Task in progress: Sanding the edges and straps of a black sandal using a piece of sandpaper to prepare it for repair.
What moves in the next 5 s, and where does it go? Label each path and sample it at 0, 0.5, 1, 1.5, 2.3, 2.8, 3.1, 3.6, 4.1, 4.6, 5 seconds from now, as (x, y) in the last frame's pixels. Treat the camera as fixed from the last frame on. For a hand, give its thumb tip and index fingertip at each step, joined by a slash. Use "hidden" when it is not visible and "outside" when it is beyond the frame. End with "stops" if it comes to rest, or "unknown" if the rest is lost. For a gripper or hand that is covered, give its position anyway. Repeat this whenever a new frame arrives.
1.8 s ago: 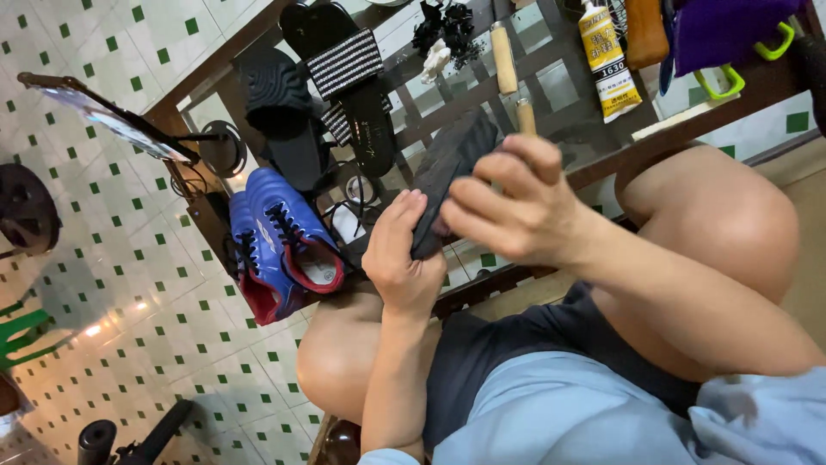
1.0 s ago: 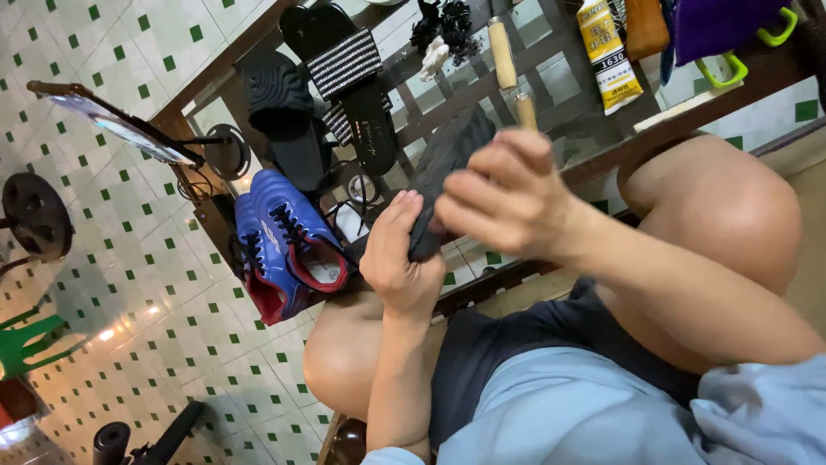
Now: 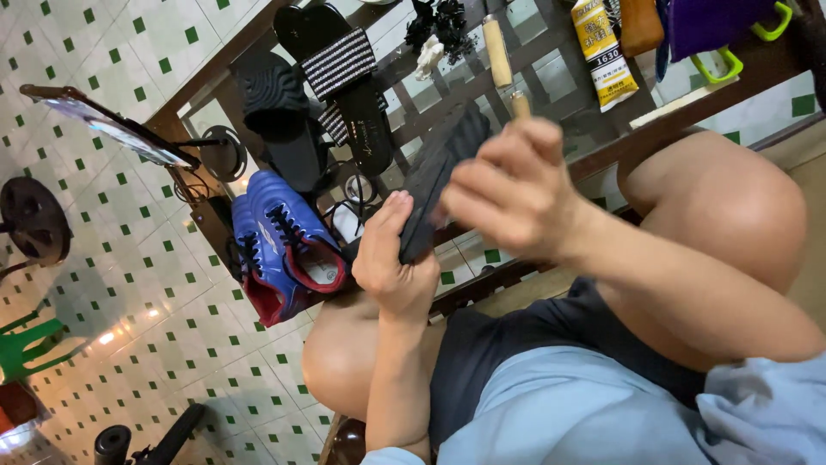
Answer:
black slide sandal with wavy strap: (439, 174) (437, 171) (431, 177) (432, 173) (446, 168) (457, 163) (457, 169) (454, 169) (451, 167) (449, 168) (442, 169)
folded reddish-brown sandpaper: (445, 209) (434, 240) (464, 169) (491, 147) (457, 209) (484, 177) (499, 163) (487, 170) (466, 201) (455, 217) (454, 216)
left hand: (429, 214)/(413, 202) (413, 215)/(409, 200) (397, 227)/(395, 209) (406, 226)/(385, 217) (437, 224)/(415, 220) (437, 229)/(427, 218) (429, 227)/(423, 220) (430, 240)/(429, 224) (432, 226)/(420, 217) (428, 228)/(416, 217) (424, 227)/(410, 217)
right hand: (443, 195)/(454, 209) (427, 215)/(443, 229) (466, 143)/(488, 154) (506, 111)/(506, 132) (443, 192)/(456, 203) (446, 221)/(452, 233) (470, 181)/(474, 197) (452, 203)/(464, 193) (454, 190)/(467, 204) (445, 208)/(456, 219) (447, 208)/(458, 219)

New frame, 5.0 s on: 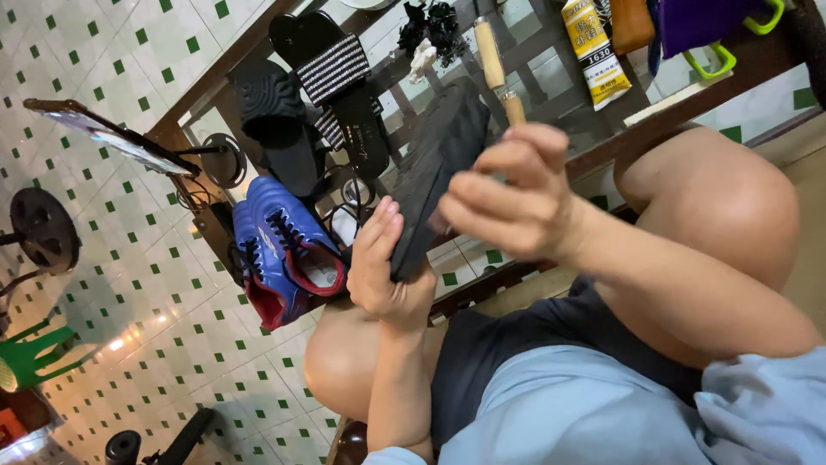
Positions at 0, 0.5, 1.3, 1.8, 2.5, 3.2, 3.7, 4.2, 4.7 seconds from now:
black slide sandal with wavy strap: (432, 171) (432, 173) (396, 174) (397, 176) (416, 183) (428, 181) (435, 179) stops
folded reddish-brown sandpaper: (443, 217) (424, 258) (461, 203) (457, 197) (454, 173) (421, 248) (422, 255) (437, 212) (424, 256)
left hand: (415, 229)/(402, 219) (420, 227)/(399, 218) (386, 216)/(361, 217) (390, 217)/(363, 217) (386, 234)/(374, 215) (400, 237)/(396, 218) (420, 225)/(407, 218) stops
right hand: (435, 209)/(447, 220) (413, 251)/(429, 254) (463, 180)/(467, 179) (463, 166)/(454, 165) (451, 188)/(442, 184) (422, 231)/(432, 230) (421, 246)/(423, 245) (431, 205)/(435, 206) (419, 249)/(430, 249)

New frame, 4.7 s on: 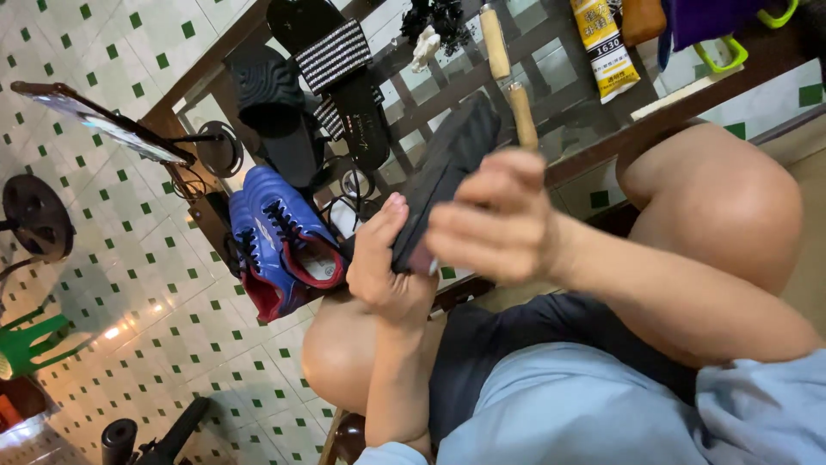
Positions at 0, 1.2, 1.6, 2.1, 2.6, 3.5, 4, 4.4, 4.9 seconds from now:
black slide sandal with wavy strap: (439, 174) (419, 176) (416, 171) (424, 167) (423, 167) (426, 168) (427, 159) (410, 241) (430, 289)
folded reddish-brown sandpaper: (427, 252) (445, 182) (436, 177) (421, 226) (421, 237) (540, 98) (525, 94) (502, 130) (437, 266)
left hand: (422, 222)/(408, 212) (401, 218)/(390, 214) (405, 220)/(393, 217) (413, 223)/(394, 215) (416, 216)/(391, 217) (406, 211)/(373, 210) (407, 211)/(379, 209) (361, 234)/(338, 209) (377, 211)/(412, 190)
right hand: (423, 245)/(433, 245) (466, 191)/(449, 190) (454, 202)/(435, 188) (450, 248)/(425, 227) (442, 240)/(424, 234) (541, 108)/(540, 97) (529, 106)/(528, 95) (492, 138)/(488, 127) (458, 278)/(437, 275)

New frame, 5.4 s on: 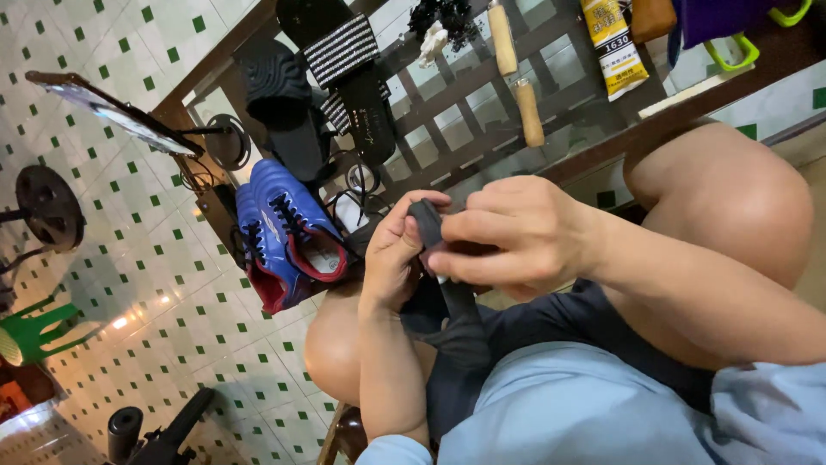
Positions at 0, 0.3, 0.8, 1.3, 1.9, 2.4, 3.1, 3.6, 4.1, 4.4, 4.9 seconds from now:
black slide sandal with wavy strap: (454, 300) (453, 278) (426, 214) (437, 215) (432, 250) (440, 249) (436, 248) (428, 245) (420, 219) stops
folded reddish-brown sandpaper: (449, 252) (449, 175) (431, 169) (460, 121) (437, 165) (449, 149) (438, 195) (479, 154) (439, 178) (436, 198) (423, 210)
left hand: (405, 213)/(438, 198) (427, 243)/(433, 203) (434, 202)/(402, 205) (468, 223)/(427, 160) (459, 258)/(442, 191) (465, 272)/(449, 192) (462, 264)/(444, 183) (456, 277)/(427, 189) (445, 246)/(396, 162) (458, 232)/(396, 166) (454, 221)/(407, 179)
right hand: (460, 259)/(442, 259) (448, 187)/(433, 186) (440, 172)/(422, 159) (471, 131)/(455, 115) (449, 185)/(430, 161) (462, 156)/(447, 141) (459, 198)/(438, 184) (475, 128)/(456, 137) (451, 185)/(427, 163) (436, 206)/(419, 180) (442, 225)/(419, 210)

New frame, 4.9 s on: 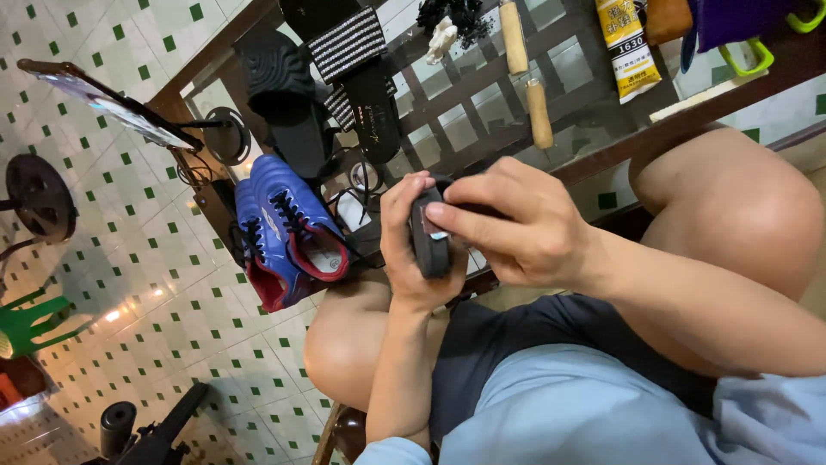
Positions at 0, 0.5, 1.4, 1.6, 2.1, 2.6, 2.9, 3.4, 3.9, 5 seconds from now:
folded reddish-brown sandpaper: (439, 217) (449, 200) (467, 189) (474, 194) (465, 200) (467, 204) (477, 212) (474, 224) (474, 211) (493, 184)
left hand: (467, 227)/(419, 182) (452, 226)/(418, 177) (452, 227)/(436, 178) (461, 235)/(444, 182) (460, 240)/(443, 184) (462, 241)/(440, 189) (462, 247)/(444, 193) (466, 246)/(438, 189) (460, 248)/(440, 189) (455, 253)/(442, 185)
right hand: (459, 233)/(435, 217) (473, 206)/(445, 196) (467, 216)/(447, 225) (471, 246)/(452, 254) (457, 254)/(452, 256) (464, 230)/(446, 238) (476, 233)/(452, 235) (492, 234)/(454, 247) (469, 242)/(453, 240) (466, 220)/(450, 238)

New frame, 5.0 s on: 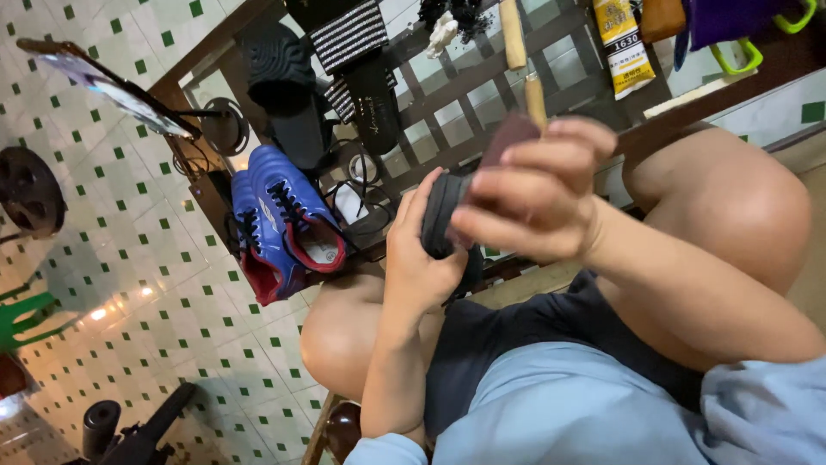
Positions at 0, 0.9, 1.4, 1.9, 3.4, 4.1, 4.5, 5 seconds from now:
black slide sandal with wavy strap: (443, 220) (441, 212) (446, 215) (450, 218) (440, 200) (449, 176) (444, 173) (423, 192)
folded reddish-brown sandpaper: (496, 161) (481, 169) (483, 167) (488, 175) (454, 212) (458, 205) (469, 192) (460, 159)
left hand: (455, 237)/(443, 169) (452, 229)/(440, 164) (461, 233)/(446, 166) (464, 230)/(448, 163) (451, 208)/(431, 198) (440, 207)/(413, 202) (440, 210)/(409, 205) (427, 187)/(394, 180)
right hand: (468, 197)/(452, 215) (458, 199)/(450, 209) (467, 191)/(456, 202) (474, 203)/(459, 211) (449, 205)/(448, 205) (441, 217)/(440, 219) (439, 211)/(441, 214) (467, 157)/(460, 164)

